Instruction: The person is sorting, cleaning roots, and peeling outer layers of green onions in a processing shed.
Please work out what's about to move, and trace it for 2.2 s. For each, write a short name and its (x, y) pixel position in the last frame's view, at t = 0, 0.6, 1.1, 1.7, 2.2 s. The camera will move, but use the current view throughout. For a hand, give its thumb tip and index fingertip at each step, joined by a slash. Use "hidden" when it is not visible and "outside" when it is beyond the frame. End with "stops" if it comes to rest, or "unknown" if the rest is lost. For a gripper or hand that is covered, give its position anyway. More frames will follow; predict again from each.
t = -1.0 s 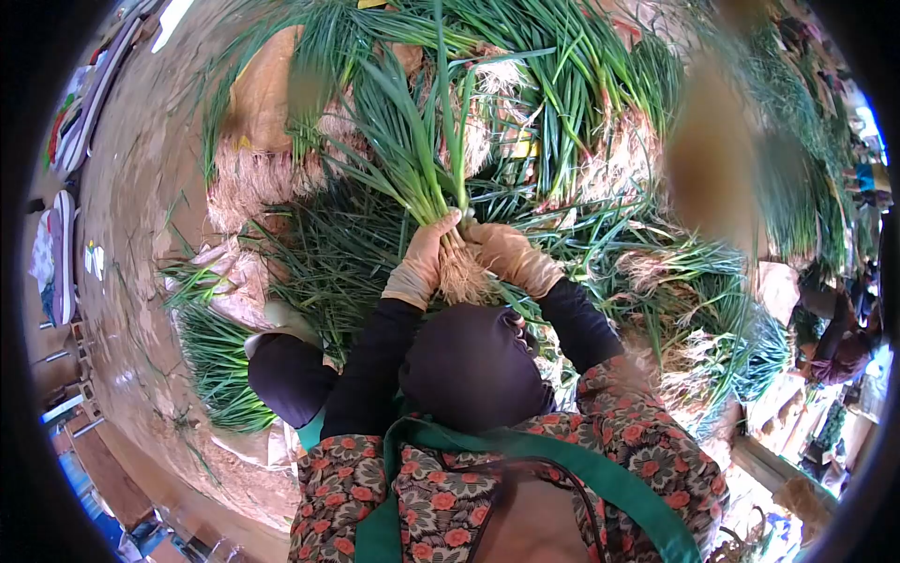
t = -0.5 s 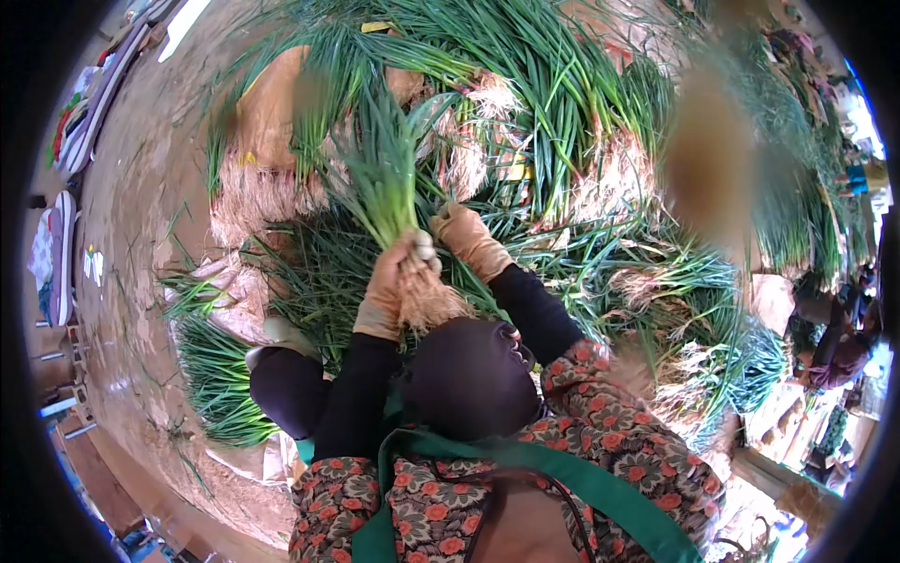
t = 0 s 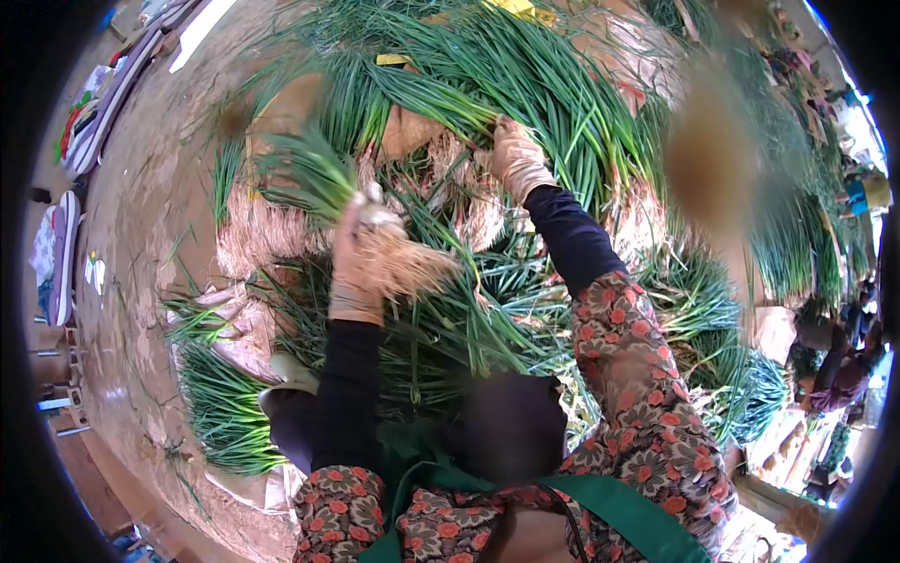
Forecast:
bunch of green onions: (342, 201) (397, 225) (407, 249) (405, 244) (391, 229)
left hand: (358, 197)/(371, 195) (437, 239)/(443, 248) (443, 263)/(447, 267) (429, 260)/(434, 264) (427, 244)/(434, 244)
right hand: (484, 148)/(500, 132) (466, 262)/(469, 262) (443, 245)/(457, 244) (445, 236)/(442, 246) (471, 181)/(473, 170)

